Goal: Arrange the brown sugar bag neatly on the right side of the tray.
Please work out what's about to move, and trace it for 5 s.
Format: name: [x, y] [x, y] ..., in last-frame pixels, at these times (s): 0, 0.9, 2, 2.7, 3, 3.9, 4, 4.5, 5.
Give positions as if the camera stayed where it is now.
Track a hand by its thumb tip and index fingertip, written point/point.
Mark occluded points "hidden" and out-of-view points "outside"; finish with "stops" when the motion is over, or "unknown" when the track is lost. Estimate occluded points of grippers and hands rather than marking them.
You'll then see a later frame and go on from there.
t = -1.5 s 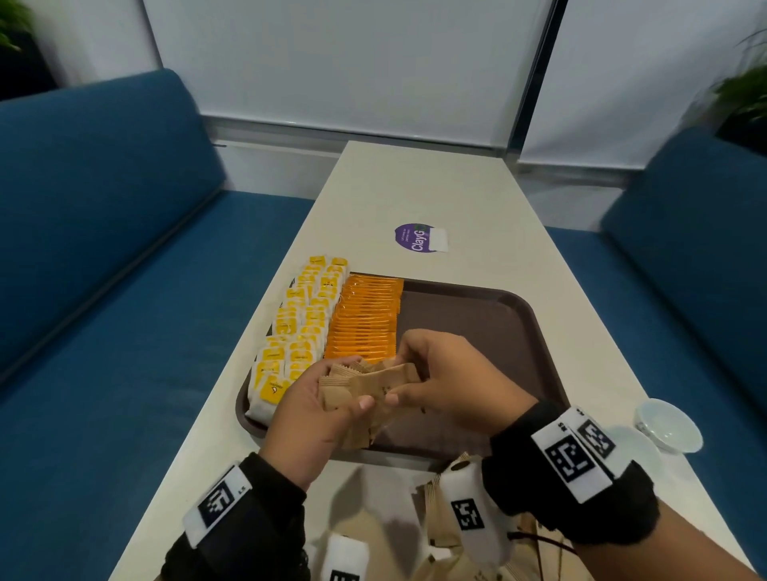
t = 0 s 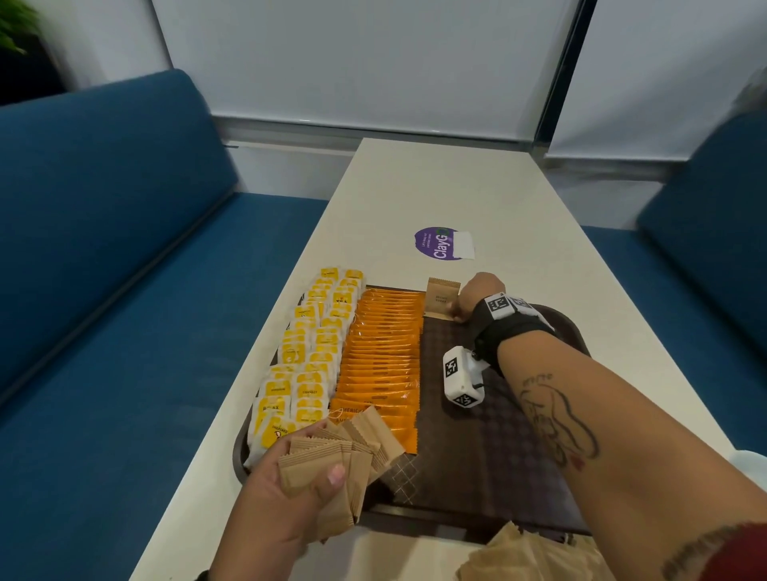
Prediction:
stack of brown sugar packets: [338, 470] [349, 498] [361, 484] [347, 477] [354, 483] [379, 505] [380, 515] [365, 511] [346, 498]
brown sugar packet: hidden [413, 423] [472, 293] [441, 304] [441, 305] [443, 315] stops
brown sugar packet: hidden hidden hidden hidden hidden [413, 440] [422, 448] [425, 404] [454, 304]
left hand: [349, 461]/[327, 429] [358, 552]/[357, 417] [388, 498]/[377, 439] [356, 555]/[369, 443] unknown
right hand: [451, 305]/[463, 304] [417, 395]/[421, 405] [477, 311]/[480, 301] [446, 308]/[461, 291] [443, 313]/[465, 289] [417, 431]/[421, 439] [425, 433]/[429, 443] [438, 400]/[439, 394] [462, 309]/[471, 291]

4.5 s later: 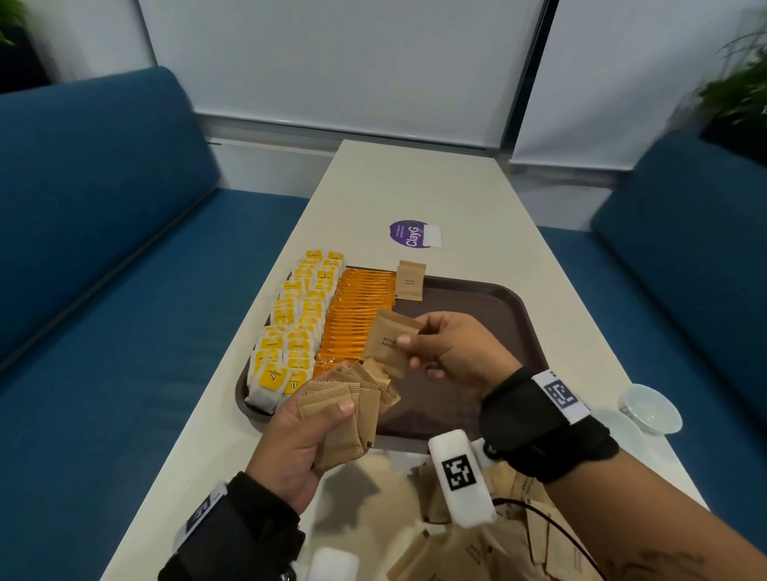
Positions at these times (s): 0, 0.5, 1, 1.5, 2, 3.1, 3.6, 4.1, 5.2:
stack of brown sugar packets: [345, 416] [331, 408] [333, 396] [330, 399] [356, 407] [345, 417] [338, 413] [340, 408] [355, 418]
brown sugar packet: [392, 341] [420, 278] [410, 289] [409, 290] [407, 287] [407, 287] hidden hidden hidden
brown sugar packet: hidden hidden hidden hidden hidden [427, 283] [409, 296] stops
left hand: [370, 419]/[353, 368] [345, 420]/[341, 372] [343, 427]/[347, 367] [337, 435]/[346, 372] [371, 419]/[367, 360] [369, 413]/[355, 376] [351, 404]/[343, 374] [365, 406]/[353, 371] [364, 408]/[362, 368]
right hand: [402, 338]/[403, 334] [427, 283]/[434, 267] [414, 288]/[422, 278] [420, 283]/[431, 274] [388, 348]/[396, 356] [435, 282]/[436, 278] [417, 290]/[419, 282] [422, 276]/[426, 277] [402, 359]/[389, 358]

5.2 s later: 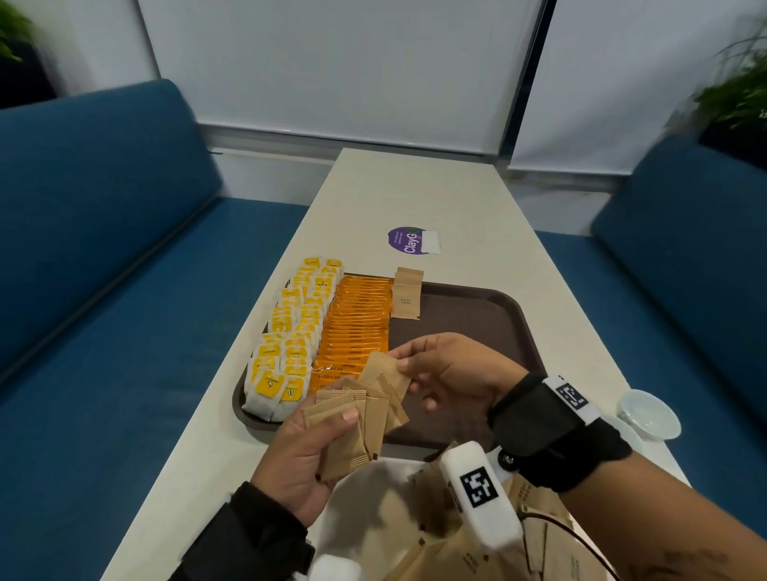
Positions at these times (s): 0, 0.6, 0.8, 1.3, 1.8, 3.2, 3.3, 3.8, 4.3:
stack of brown sugar packets: [350, 425] [339, 414] [336, 417] [326, 417] [329, 423] [345, 424] [342, 421] [329, 425] [337, 418]
brown sugar packet: [386, 375] [411, 313] [431, 302] [408, 307] [406, 306] [399, 304] [399, 304] hidden hidden
brown sugar packet: hidden hidden hidden hidden hidden [425, 302] [420, 308] [404, 314] [401, 314]
left hand: [359, 415]/[357, 375] [349, 404]/[343, 369] [356, 415]/[345, 375] [339, 426]/[335, 379] [335, 415]/[332, 379] [359, 411]/[354, 385] [363, 417]/[356, 386] [348, 416]/[343, 390] [347, 405]/[347, 375]
right hand: [397, 366]/[384, 365] [419, 314]/[425, 306] [436, 299]/[437, 293] [411, 303]/[418, 295] [405, 299]/[415, 300] [428, 303]/[431, 298] [423, 306]/[424, 301] [404, 310]/[411, 303] [387, 307]/[398, 308]

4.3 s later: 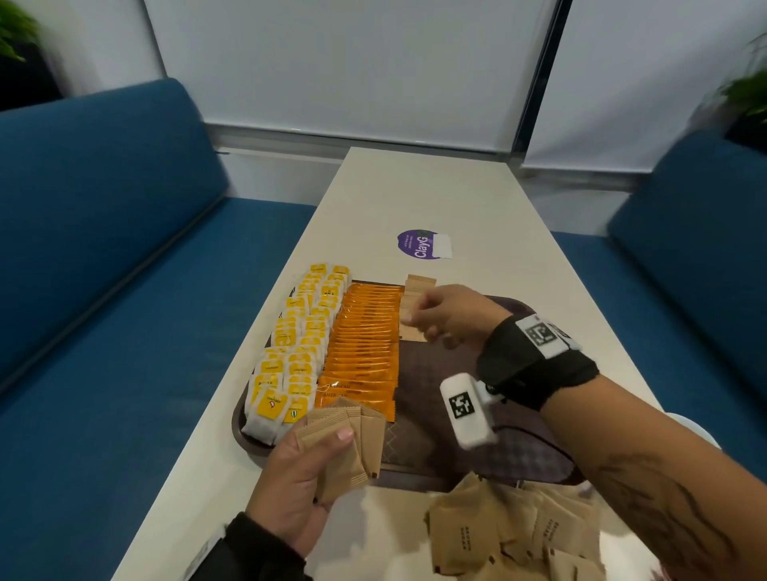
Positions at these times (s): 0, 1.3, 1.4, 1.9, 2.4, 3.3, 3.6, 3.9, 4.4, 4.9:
stack of brown sugar packets: [344, 447] [335, 456] [334, 456] [331, 458] [342, 447] [342, 459] [333, 455] [329, 454] stops
brown sugar packet: hidden [420, 315] [418, 325] [415, 331] [411, 334] [411, 334] [411, 334] [411, 334] hidden hidden
brown sugar packet: hidden hidden hidden hidden hidden [396, 399] [419, 346] [426, 332] [413, 341] [414, 338]
left hand: [355, 434]/[354, 398] [345, 431]/[341, 402] [346, 433]/[342, 405] [334, 441]/[337, 410] [348, 431]/[350, 395] [349, 448]/[356, 407] [340, 436]/[342, 402] [336, 436]/[338, 404] stops
right hand: [398, 321]/[409, 323] [438, 306]/[434, 301] [436, 313]/[430, 308] [420, 316]/[420, 310] [404, 321]/[407, 324] [414, 372]/[412, 380] [432, 328]/[429, 323] [434, 316]/[430, 312] [414, 326]/[424, 329] [420, 323]/[429, 323]

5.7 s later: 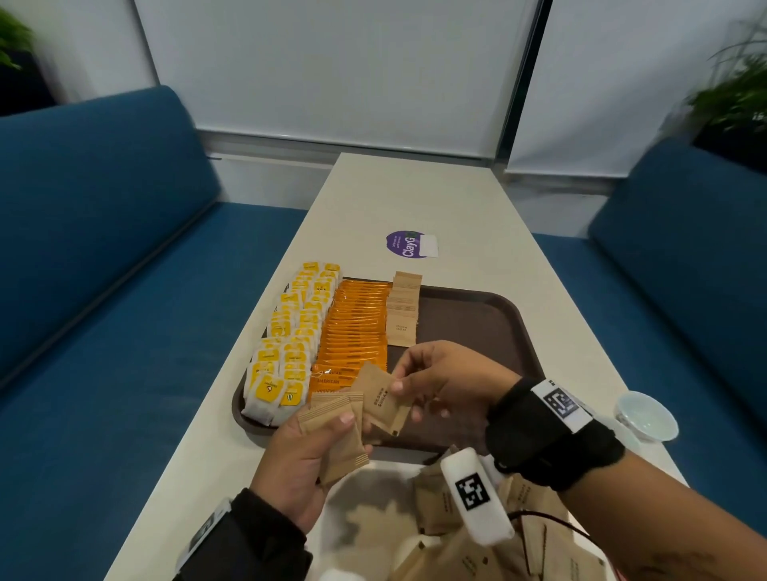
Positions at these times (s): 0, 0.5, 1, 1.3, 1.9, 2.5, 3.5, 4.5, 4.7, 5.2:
stack of brown sugar packets: [336, 437] [323, 436] [311, 434] [322, 430] [345, 425] hidden hidden hidden hidden hidden
brown sugar packet: [382, 397] [417, 323] [401, 332] [401, 333] [400, 334] [400, 334] hidden hidden hidden hidden
brown sugar packet: hidden hidden hidden hidden [363, 423] [432, 321] [401, 338] [398, 336] [398, 336] hidden
brown sugar packet: hidden hidden hidden hidden hidden [331, 427] [321, 424] [328, 416] [344, 404] [417, 344]
left hand: [352, 418]/[359, 387] [324, 420]/[330, 389] [311, 419]/[310, 391] [327, 414]/[327, 387] [358, 409]/[365, 387] [333, 417]/[337, 394] [325, 415]/[330, 395] [327, 413]/[332, 385] [346, 406]/[353, 377] [353, 434]/[360, 408]
right hand: [392, 388]/[397, 384] [427, 332]/[424, 335] [411, 345]/[414, 345] [411, 343]/[415, 344] [366, 440]/[369, 412] [439, 324]/[441, 326] [406, 340]/[414, 343] [410, 314]/[409, 304] [377, 369]/[380, 370] [423, 341]/[426, 342]

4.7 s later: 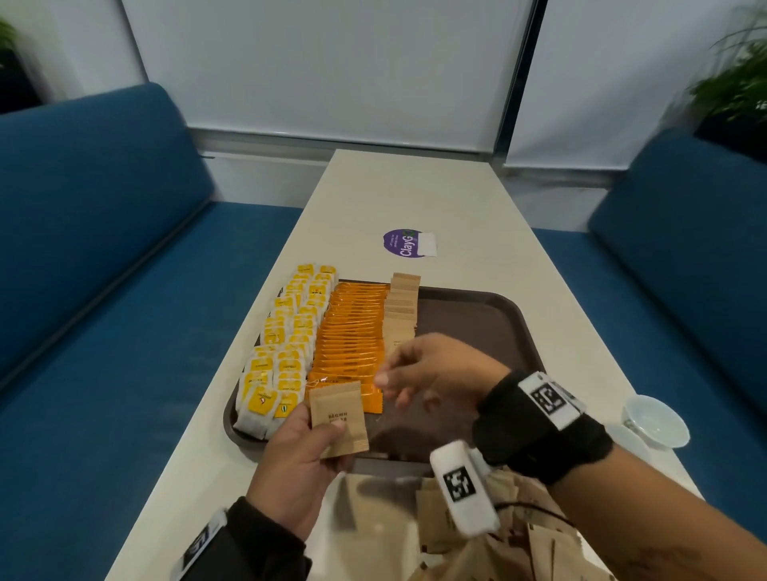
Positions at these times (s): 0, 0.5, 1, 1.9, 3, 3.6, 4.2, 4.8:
brown sugar packet: [339, 419] [416, 351] [403, 358] stops
loose handful of brown sugar packets: hidden hidden [485, 570] outside outside outside [411, 485] [380, 458]
left hand: [342, 420]/[349, 389] [350, 449]/[356, 423] [336, 471]/[334, 427] outside/[456, 510] outside/[513, 531] outside/[526, 544] [431, 535]/[411, 428] [397, 476]/[369, 407]
right hand: [374, 380]/[377, 381] [422, 347]/[426, 348] [414, 357]/[418, 358] outside/[567, 564] outside outside [453, 466]/[458, 440] [437, 420]/[437, 412]

